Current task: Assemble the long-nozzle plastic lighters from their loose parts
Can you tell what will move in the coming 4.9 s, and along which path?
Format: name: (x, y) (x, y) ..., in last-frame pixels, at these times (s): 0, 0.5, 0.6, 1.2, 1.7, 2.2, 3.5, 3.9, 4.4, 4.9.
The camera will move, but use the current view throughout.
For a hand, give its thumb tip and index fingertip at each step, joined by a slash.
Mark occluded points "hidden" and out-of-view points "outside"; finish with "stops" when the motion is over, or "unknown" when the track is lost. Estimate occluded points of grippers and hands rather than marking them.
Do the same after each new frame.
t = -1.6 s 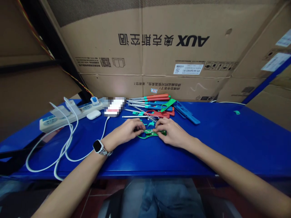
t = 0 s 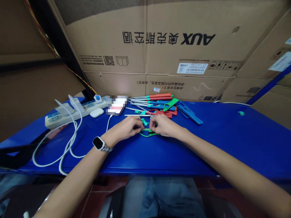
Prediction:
right hand: (155, 130)/(151, 131) (157, 129)/(155, 131) (157, 129)/(155, 131) (157, 129)/(154, 131) (147, 131)/(145, 128) (145, 131)/(146, 132) (143, 135)/(142, 130) (145, 131)/(145, 131) stops

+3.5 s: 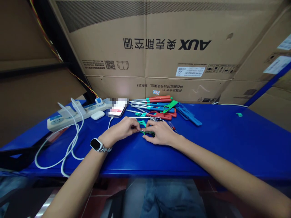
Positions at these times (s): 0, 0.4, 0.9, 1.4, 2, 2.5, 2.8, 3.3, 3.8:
right hand: (143, 137)/(142, 132) (145, 133)/(145, 133) (146, 131)/(145, 132) (145, 133)/(145, 132) (144, 136)/(145, 132) (147, 137)/(145, 134) stops

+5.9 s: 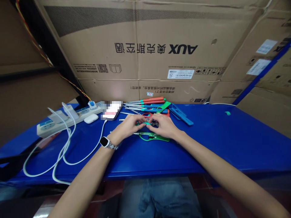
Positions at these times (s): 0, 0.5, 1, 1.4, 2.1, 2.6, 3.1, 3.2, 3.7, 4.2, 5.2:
metal nozzle tube: (135, 133) (125, 133) (114, 132) (116, 134) (116, 134) hidden hidden hidden hidden hidden hidden
teal plastic trigger: (147, 124) (146, 133) (147, 135) (151, 136) (151, 136) stops
left hand: (146, 125)/(147, 123) (144, 130)/(145, 131) (144, 133)/(145, 134) (149, 134)/(148, 135) (147, 139)/(147, 136) (146, 139)/(145, 140) (146, 139)/(145, 140) (146, 139)/(145, 140) (146, 139)/(145, 141) (145, 138)/(145, 140) (150, 125)/(150, 124)
right hand: (148, 126)/(150, 125) (152, 136)/(150, 134) (155, 139)/(153, 141) (156, 140)/(155, 136) (151, 137)/(152, 135) (152, 135)/(151, 134) (151, 135)/(150, 134) (151, 135)/(150, 134) (151, 135)/(150, 134) (150, 135)/(149, 132) (157, 124)/(152, 123)

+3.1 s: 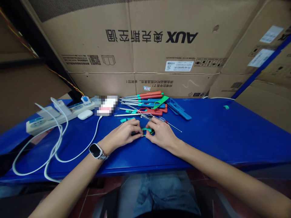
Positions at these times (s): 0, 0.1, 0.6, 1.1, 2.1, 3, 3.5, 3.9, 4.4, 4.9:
green lighter cover shell: (161, 101) (161, 101) (161, 101) (161, 101) (161, 101) (152, 112) (149, 127) stops
left hand: (142, 135)/(141, 136) (143, 135)/(142, 136) (143, 135)/(142, 137) (141, 134)/(141, 135) (146, 120)/(146, 120) (140, 111)/(140, 111) (137, 129)/(138, 127) stops
right hand: (148, 131)/(147, 129) (148, 131)/(147, 129) (147, 131)/(146, 130) (147, 131)/(146, 128) (153, 120)/(149, 118) (154, 115)/(152, 110) (153, 131)/(149, 125) (152, 131)/(148, 126) stops

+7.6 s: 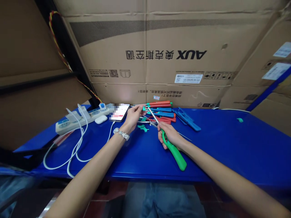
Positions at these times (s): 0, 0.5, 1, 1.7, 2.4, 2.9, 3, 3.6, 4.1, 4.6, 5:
green lighter body: (174, 152) (175, 154) (172, 156) (167, 157) (170, 148) (170, 147) (169, 147) (161, 129) (159, 131) (156, 138) (163, 138)
metal nozzle tube: (153, 116) (153, 119) (152, 121) (149, 121) (154, 110) (160, 109) (160, 108) (147, 101) (137, 123) (126, 133) (129, 135)
teal nozzle collar: (145, 109) (148, 112) (147, 114) (152, 116) (157, 120) (155, 117) (155, 116) (153, 113) (145, 127) hidden hidden
left hand: (145, 106)/(146, 107) (149, 106)/(149, 110) (145, 107)/(148, 112) (142, 102)/(144, 114) (160, 114)/(156, 119) (167, 121)/(163, 127) (167, 121)/(163, 127) (154, 111)/(152, 113) (128, 108)/(117, 107) (154, 142)/(157, 136) (168, 143)/(170, 137)
right hand: (157, 123)/(158, 129) (155, 124)/(157, 131) (152, 124)/(154, 132) (149, 125)/(152, 132) (164, 113)/(154, 126) (166, 110)/(157, 118) (166, 109)/(158, 118) (159, 120)/(157, 127) (158, 134)/(161, 133) (159, 135)/(158, 130) (174, 132)/(172, 128)

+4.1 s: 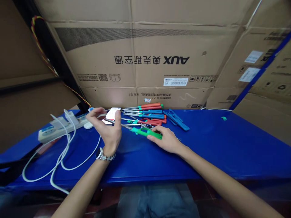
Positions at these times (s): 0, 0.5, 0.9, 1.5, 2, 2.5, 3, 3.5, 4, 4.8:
green lighter body: (150, 133) (147, 140) (154, 140) (146, 140) stops
metal nozzle tube: (125, 127) (114, 137) (117, 139) (118, 140) stops
teal nozzle collar: (135, 130) hidden hidden hidden (128, 142) stops
purple-handled screwdriver: hidden hidden (163, 130) (152, 120) (153, 115) (152, 118) (151, 118) (146, 119) (153, 118) (156, 118)
left hand: (116, 112)/(104, 111) (144, 144)/(148, 138) (158, 145)/(160, 139) (148, 126)/(147, 129) (130, 121)/(130, 122) (137, 125)/(138, 124) (135, 122)/(136, 122) (133, 122)/(135, 124) (135, 127)/(139, 126) (143, 131)/(142, 133)
right hand: (148, 136)/(152, 135) (150, 137)/(149, 132) (165, 133)/(163, 129) (151, 123)/(151, 122) (147, 118)/(153, 117) (149, 122)/(149, 120) (147, 122)/(148, 119) (143, 122)/(144, 120) (148, 121)/(152, 119) (151, 121)/(155, 119)

